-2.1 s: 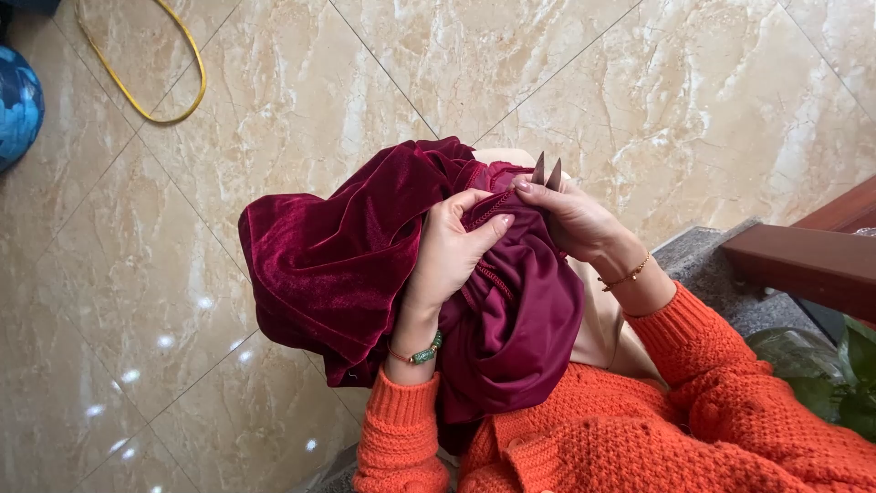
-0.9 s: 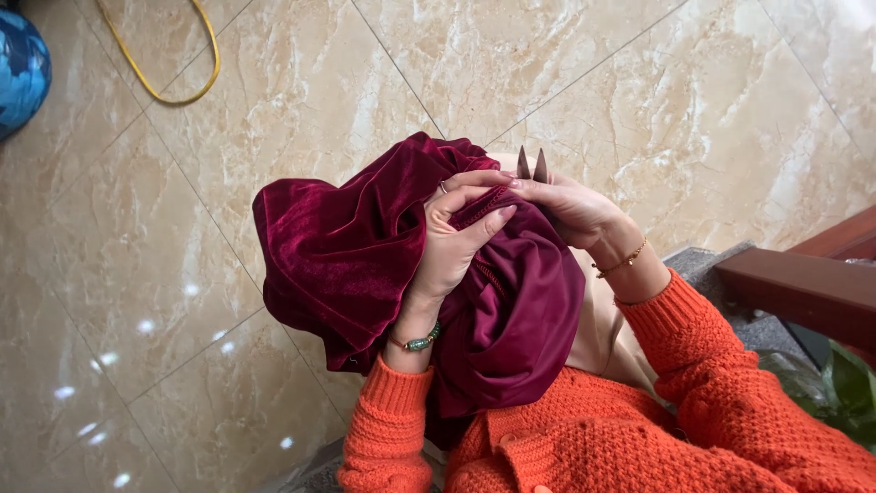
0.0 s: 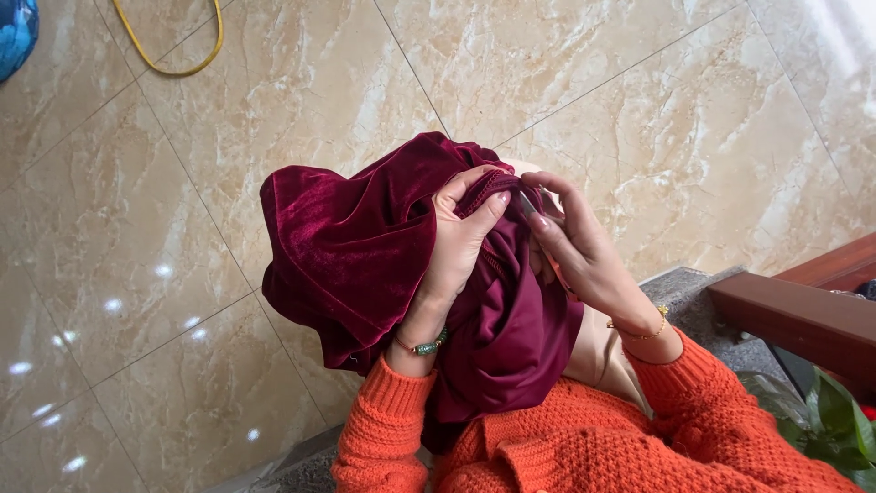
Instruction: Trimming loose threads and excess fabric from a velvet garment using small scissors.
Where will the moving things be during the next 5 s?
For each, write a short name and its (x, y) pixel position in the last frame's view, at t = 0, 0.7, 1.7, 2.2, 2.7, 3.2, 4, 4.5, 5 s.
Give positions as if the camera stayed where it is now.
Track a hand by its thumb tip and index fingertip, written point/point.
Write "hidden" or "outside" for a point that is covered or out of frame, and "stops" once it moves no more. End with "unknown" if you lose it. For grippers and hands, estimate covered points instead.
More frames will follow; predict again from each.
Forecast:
small thread scissors: (541, 222) (538, 219) (543, 217) (544, 218) (544, 216) (542, 216) (547, 200) (573, 177) (576, 158)
left hand: (517, 193)/(509, 170) (519, 195)/(508, 171) (525, 196)/(510, 171) (523, 196)/(513, 172) (522, 200)/(514, 177) (517, 202)/(513, 175) (519, 206)/(517, 183) (494, 193)/(506, 181) (541, 203)/(525, 197)
right hand: (543, 215)/(527, 180) (527, 215)/(523, 180) (527, 219)/(525, 180) (528, 219)/(526, 182) (528, 215)/(528, 183) (527, 219)/(528, 183) (531, 194)/(536, 194) (531, 176)/(533, 190) (530, 153)/(536, 171)

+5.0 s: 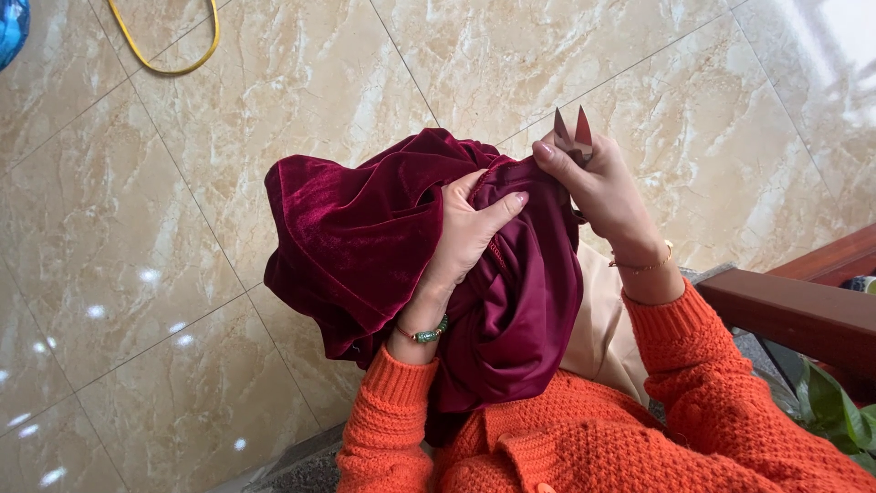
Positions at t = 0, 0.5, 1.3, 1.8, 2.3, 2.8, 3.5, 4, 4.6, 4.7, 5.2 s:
burgundy velvet garment: (423, 260) (429, 260) (516, 152) (500, 143) (481, 182) (404, 253) stops
small thread scissors: (575, 151) (591, 169) (615, 185) (606, 183) (616, 197) (593, 169) (549, 223) (547, 222) (546, 216) (547, 216) (547, 224)
left hand: (542, 192)/(526, 186) (565, 198)/(552, 195) (544, 242)/(513, 251) (542, 224)/(530, 226) (559, 241)/(549, 231) (512, 205)/(508, 188) (514, 194)/(508, 179) (512, 196)/(511, 181) (514, 198)/(512, 187) stops
right hand: (530, 145)/(535, 163) (549, 161)/(542, 169) (558, 185)/(579, 184) (561, 190)/(575, 194) (563, 201)/(587, 218) (575, 161)/(568, 135) (530, 212)/(524, 164) (526, 210)/(525, 162) (522, 219)/(519, 178) (521, 215)/(518, 179) (539, 202)/(526, 177)

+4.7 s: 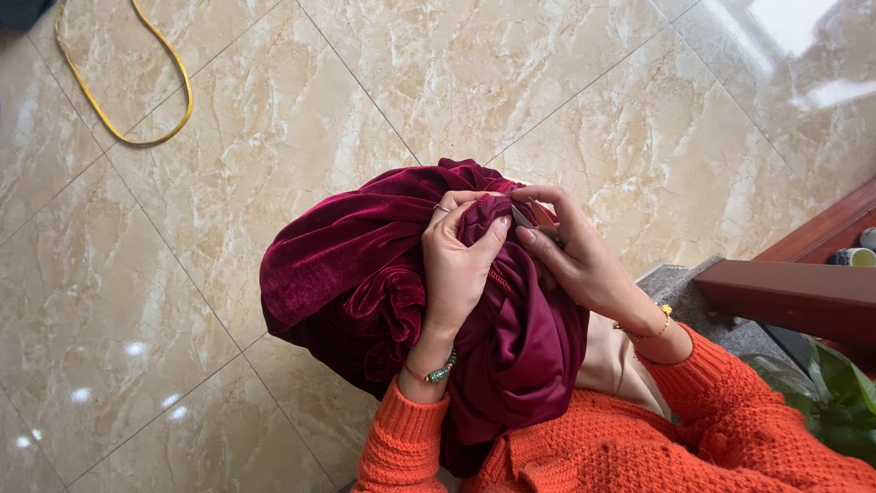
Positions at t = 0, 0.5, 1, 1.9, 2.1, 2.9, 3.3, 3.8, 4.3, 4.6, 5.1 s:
burgundy velvet garment: (412, 293) (411, 293) (411, 292) (408, 295) (409, 296) (405, 350) (410, 351) (369, 346) (388, 324) (393, 320) (394, 313)
small thread scissors: (542, 233) (543, 240) (549, 239) (604, 229) (584, 212) (543, 319) (559, 262) (572, 264) (565, 252) (634, 268) (564, 219)
left hand: (509, 220)/(503, 210) (510, 220)/(504, 212) (512, 218)/(504, 211) (513, 224)/(504, 215) (507, 227)/(503, 213) (244, 318)/(272, 306) (359, 387)/(305, 333) (501, 306)/(455, 296) (531, 293)/(491, 266) (579, 316)/(528, 321) (515, 270)/(490, 260)
right hand: (517, 236)/(508, 201) (531, 221)/(515, 198) (537, 213)/(515, 195) (603, 178)/(585, 169) (586, 189)/(545, 180) (508, 365)/(512, 354) (534, 254)/(521, 261) (524, 265)/(525, 273) (517, 268)/(518, 273) (581, 272)/(569, 263) (512, 221)/(514, 226)

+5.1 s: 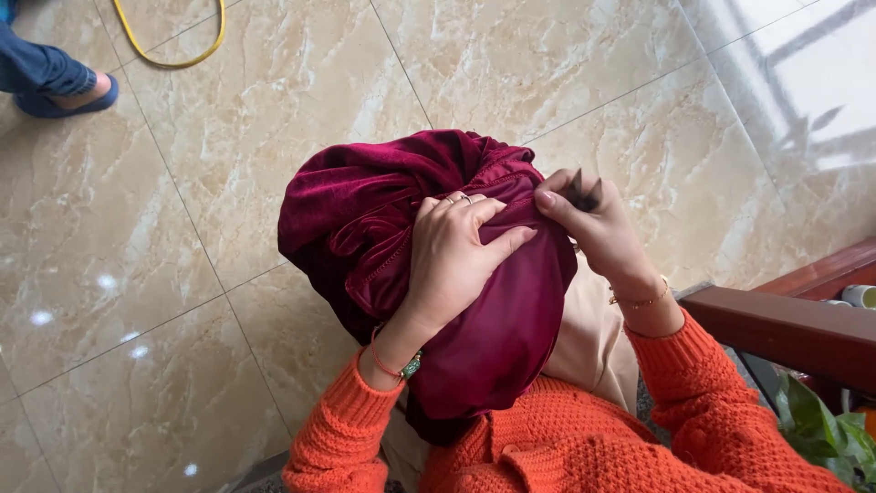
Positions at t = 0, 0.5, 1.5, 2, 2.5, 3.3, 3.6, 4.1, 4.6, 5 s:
burgundy velvet garment: (404, 260) (440, 282) (449, 291) stops
small thread scissors: (584, 200) (574, 178) (554, 188) (587, 253) (554, 245) stops
left hand: (532, 235)/(508, 223) (524, 213)/(521, 189) (530, 220)/(530, 205) (519, 211)/(518, 195) (524, 212)/(518, 196) (514, 211)/(515, 196) (516, 212)/(514, 198) (518, 206)/(515, 201) (517, 209)/(514, 202) (520, 213)/(512, 205)
right hand: (535, 193)/(535, 200) (532, 170)/(529, 176) (515, 189)/(513, 192) (591, 223)/(565, 191) (542, 230)/(530, 189) (535, 226)/(527, 192) (534, 225)/(526, 194) stops

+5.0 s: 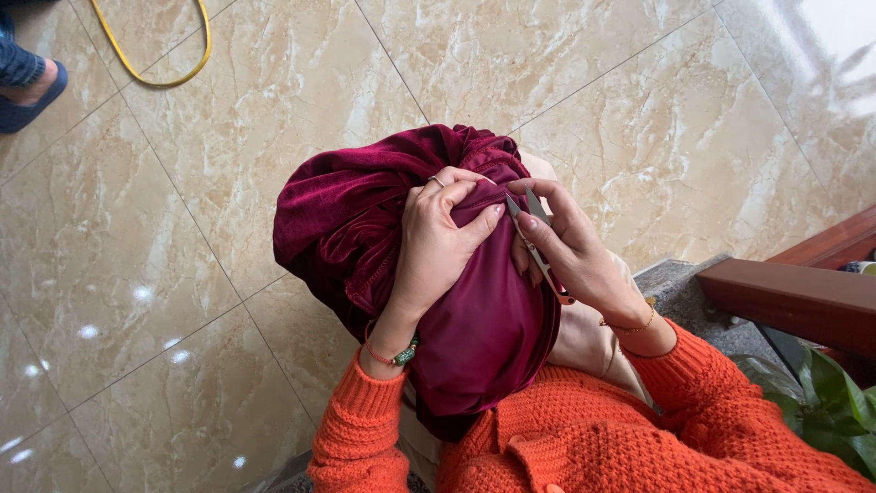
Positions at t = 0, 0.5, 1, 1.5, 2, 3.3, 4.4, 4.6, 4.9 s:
small thread scissors: (539, 238) (540, 240) (540, 238) (539, 239) (540, 239) (577, 219) (541, 242) stops
left hand: (501, 211)/(494, 202) (502, 211)/(495, 200) (504, 213)/(495, 204) (503, 204)/(498, 205) (500, 214)/(495, 202) (470, 214)/(499, 193) (494, 222)/(497, 201) stops
right hand: (525, 216)/(511, 187) (521, 221)/(510, 187) (528, 213)/(512, 192) (527, 214)/(512, 189) (530, 215)/(515, 187) (545, 202)/(540, 203) (527, 230)/(515, 190) stops

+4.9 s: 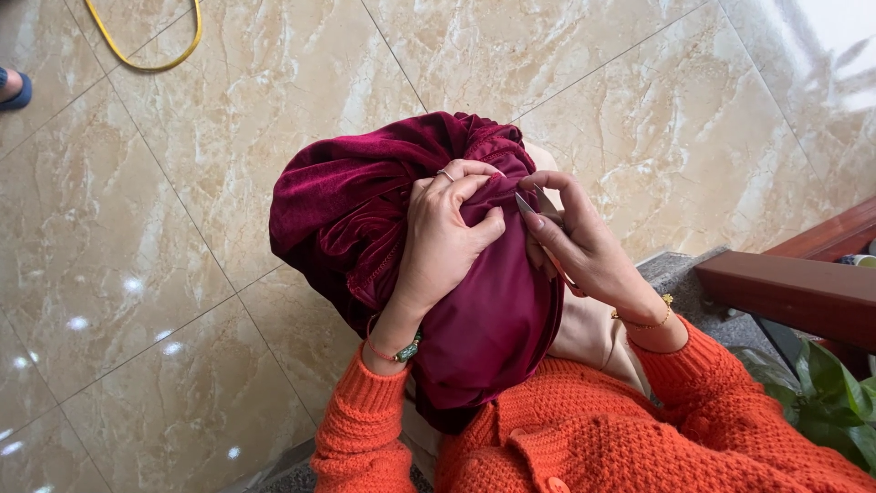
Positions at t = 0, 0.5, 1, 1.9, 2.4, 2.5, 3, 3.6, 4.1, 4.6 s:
burgundy velvet garment: (448, 293) (447, 293) (448, 293) (447, 293) (447, 293) (447, 294) (447, 295) (446, 298) (392, 257) (382, 266)
small thread scissors: (545, 229) (545, 226) (545, 227) (547, 219) (559, 214) (564, 209) (567, 210) (574, 202) (592, 214) (581, 220)
left hand: (501, 215)/(502, 192) (504, 214)/(500, 199) (508, 210)/(501, 199) (508, 214)/(499, 201) (510, 218)/(499, 202) (510, 216)/(502, 200) (508, 217)/(500, 200) (512, 219)/(504, 199) (538, 233)/(539, 167) (520, 247)/(517, 230)
right hand: (531, 219)/(523, 185) (538, 209)/(524, 182) (533, 208)/(519, 180) (537, 212)/(520, 187) (553, 191)/(527, 192) (558, 185)/(530, 181) (517, 209)/(532, 192) (545, 194)/(541, 209) (566, 198)/(569, 205) (546, 215)/(551, 226)

